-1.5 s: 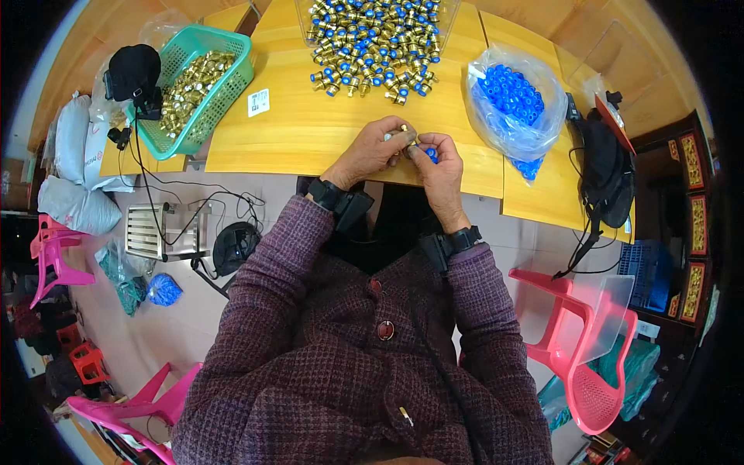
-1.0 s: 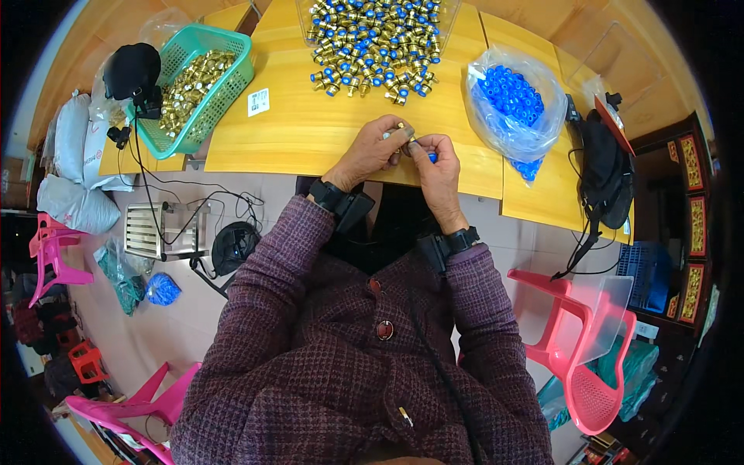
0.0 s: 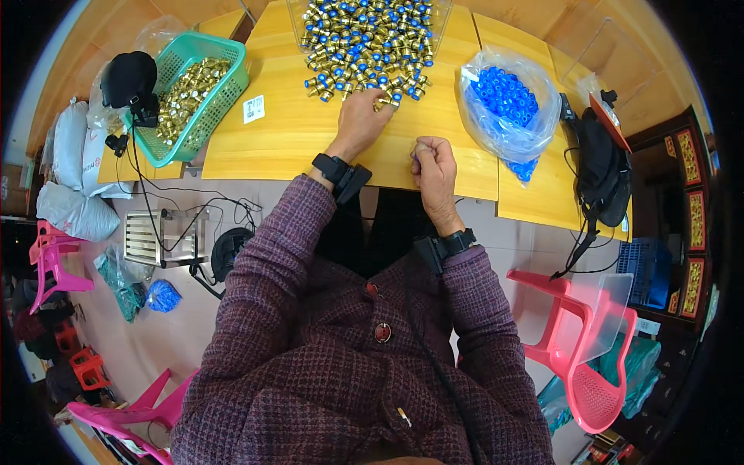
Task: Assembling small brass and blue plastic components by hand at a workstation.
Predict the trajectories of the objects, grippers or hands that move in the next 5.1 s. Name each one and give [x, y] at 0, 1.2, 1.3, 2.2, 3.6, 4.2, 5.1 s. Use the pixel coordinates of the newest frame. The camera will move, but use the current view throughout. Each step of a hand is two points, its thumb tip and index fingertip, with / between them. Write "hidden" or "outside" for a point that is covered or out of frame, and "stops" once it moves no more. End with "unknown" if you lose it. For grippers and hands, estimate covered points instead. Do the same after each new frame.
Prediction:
handful of brass fittings: hidden [373, 137] [373, 138] [377, 142] hidden hidden [382, 151]
brass fitting with blue cap: [387, 102] [402, 143] [402, 144] [401, 150] hidden hidden hidden
brass fitting with blue cap: hidden hidden hidden hidden [386, 97] [390, 110] [400, 142]
left hand: [393, 106]/[382, 94] [394, 140]/[398, 138] [394, 141]/[399, 137] [393, 152]/[402, 143] [387, 100]/[389, 88] [396, 117]/[384, 108] [396, 135]/[402, 138]
right hand: [420, 146]/[417, 145] [408, 148]/[412, 138] [406, 150]/[412, 139] [403, 154]/[412, 149] [412, 143]/[410, 148] [412, 144]/[409, 146] [404, 152]/[410, 142]

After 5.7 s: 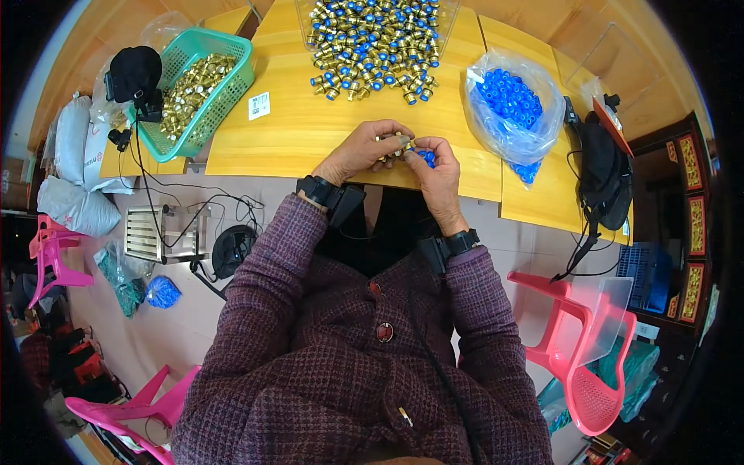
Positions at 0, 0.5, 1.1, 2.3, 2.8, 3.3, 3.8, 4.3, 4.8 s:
handful of brass fittings: [389, 152] [390, 151] [388, 141] [391, 140] [390, 138] [383, 142] [354, 103] [360, 116] [367, 130]
brass fitting with blue cap: hidden hidden hidden hidden hidden hidden [366, 93] [368, 95] [394, 127]
left hand: [407, 138]/[410, 142] [407, 138]/[409, 141] [398, 126]/[404, 127] [398, 125]/[405, 129] [397, 123]/[402, 126] [395, 119]/[397, 123] [368, 101]/[362, 96] [367, 102]/[361, 102] [379, 128]/[376, 123]
right hand: [407, 154]/[416, 146] [408, 153]/[416, 147] [419, 148]/[423, 146] [465, 100]/[467, 87] [267, 384]/[244, 366] [296, 443]/[286, 422] [395, 142]/[399, 147] [404, 144]/[411, 151] [403, 142]/[406, 135]

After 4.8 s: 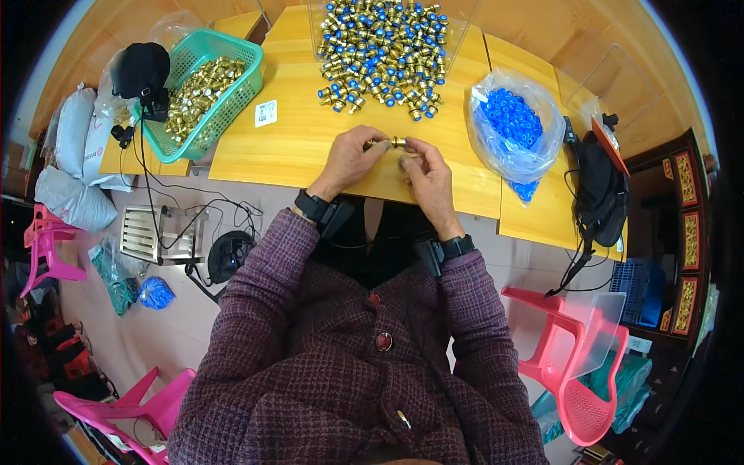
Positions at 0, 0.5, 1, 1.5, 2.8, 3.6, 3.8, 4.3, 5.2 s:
handful of brass fittings: [371, 144] [373, 150] [372, 151] [374, 151] [377, 152] [374, 152] [374, 152] [372, 149] [351, 141]
brass fitting with blue cap: [398, 142] [401, 153] [400, 158] [400, 160] [398, 161] [395, 163] [394, 163] [396, 158] hidden
left hand: [384, 143]/[381, 137] [393, 152]/[397, 150] [394, 154]/[397, 151] [395, 156]/[397, 153] [396, 154]/[396, 155] [393, 154]/[393, 156] [392, 154]/[391, 156] [393, 149]/[391, 151] [349, 117]/[357, 125]
right hand: [406, 158]/[409, 150] [404, 161]/[409, 154] [398, 164]/[407, 160] [397, 165]/[408, 160] [394, 167]/[407, 164] [393, 165]/[406, 160] [392, 167]/[405, 161] [393, 164]/[406, 162] [404, 162]/[411, 162]

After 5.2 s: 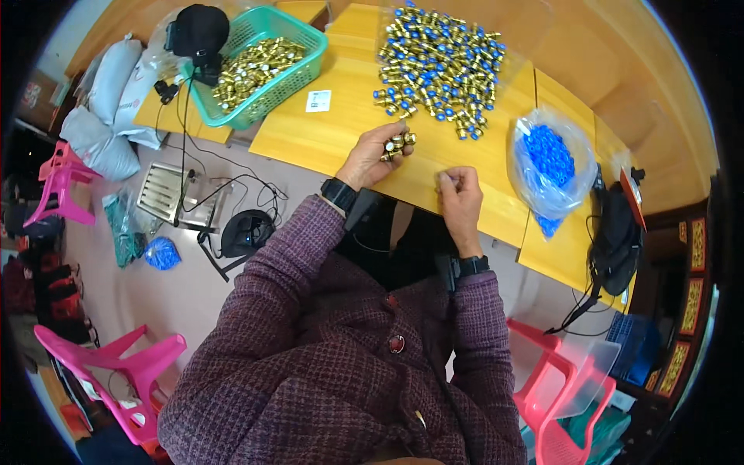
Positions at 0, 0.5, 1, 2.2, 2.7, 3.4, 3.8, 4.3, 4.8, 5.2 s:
handful of brass fittings: [396, 145] [283, 51] hidden hidden hidden hidden hidden hidden hidden hidden
brass fitting with blue cap: [408, 113] [408, 113] [408, 113] hidden [426, 140] [434, 159] [440, 166] stops
left hand: [399, 121]/[405, 131] [270, 38]/[289, 39] [316, 55]/[329, 56] [422, 128]/[414, 116] [430, 143]/[422, 134] [422, 156]/[431, 150] [430, 166]/[438, 160] stops
right hand: [442, 176]/[448, 177] [440, 176]/[447, 178] [442, 175]/[448, 178] [438, 176]/[445, 179] [443, 174]/[446, 173] [438, 174]/[443, 163] [438, 176]/[446, 166] [435, 175]/[444, 171] stops

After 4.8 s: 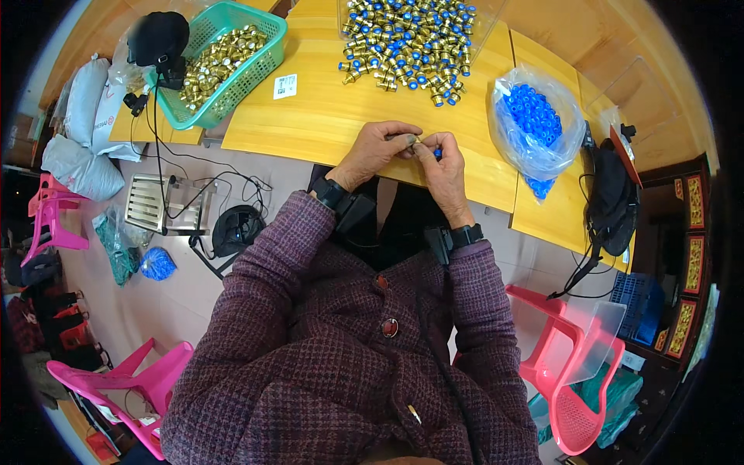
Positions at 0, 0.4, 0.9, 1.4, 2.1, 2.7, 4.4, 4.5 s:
brass fitting with blue cap: [350, 78] [350, 78] [350, 78] [351, 77] [397, 120] [398, 120] hidden hidden
left hand: [411, 138]/[419, 134] [411, 134]/[418, 131] [372, 100]/[374, 103] [356, 83]/[344, 75] [396, 125]/[394, 118] [398, 125]/[396, 120] [389, 216]/[386, 214] [388, 216]/[386, 214]
right hand: [418, 146]/[427, 145] [419, 142]/[428, 144] [425, 142]/[427, 144] [423, 141]/[426, 142] [455, 124]/[452, 126] [543, 90]/[540, 84] unknown

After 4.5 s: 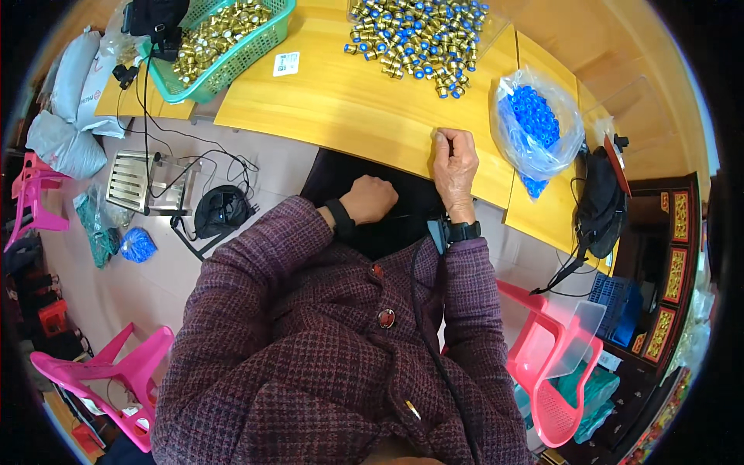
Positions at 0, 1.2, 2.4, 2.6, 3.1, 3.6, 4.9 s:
left hand: [381, 203]/[378, 201] [398, 141]/[406, 133] [401, 135]/[408, 132] [405, 142]/[411, 138] [408, 146]/[415, 144] [409, 146]/[414, 146] [348, 51]/[343, 42]
right hand: [443, 136]/[444, 135] [419, 147]/[421, 142] [418, 145]/[422, 133] [416, 148]/[420, 135] [413, 152]/[419, 145] [411, 153]/[418, 147] [419, 142]/[420, 140]

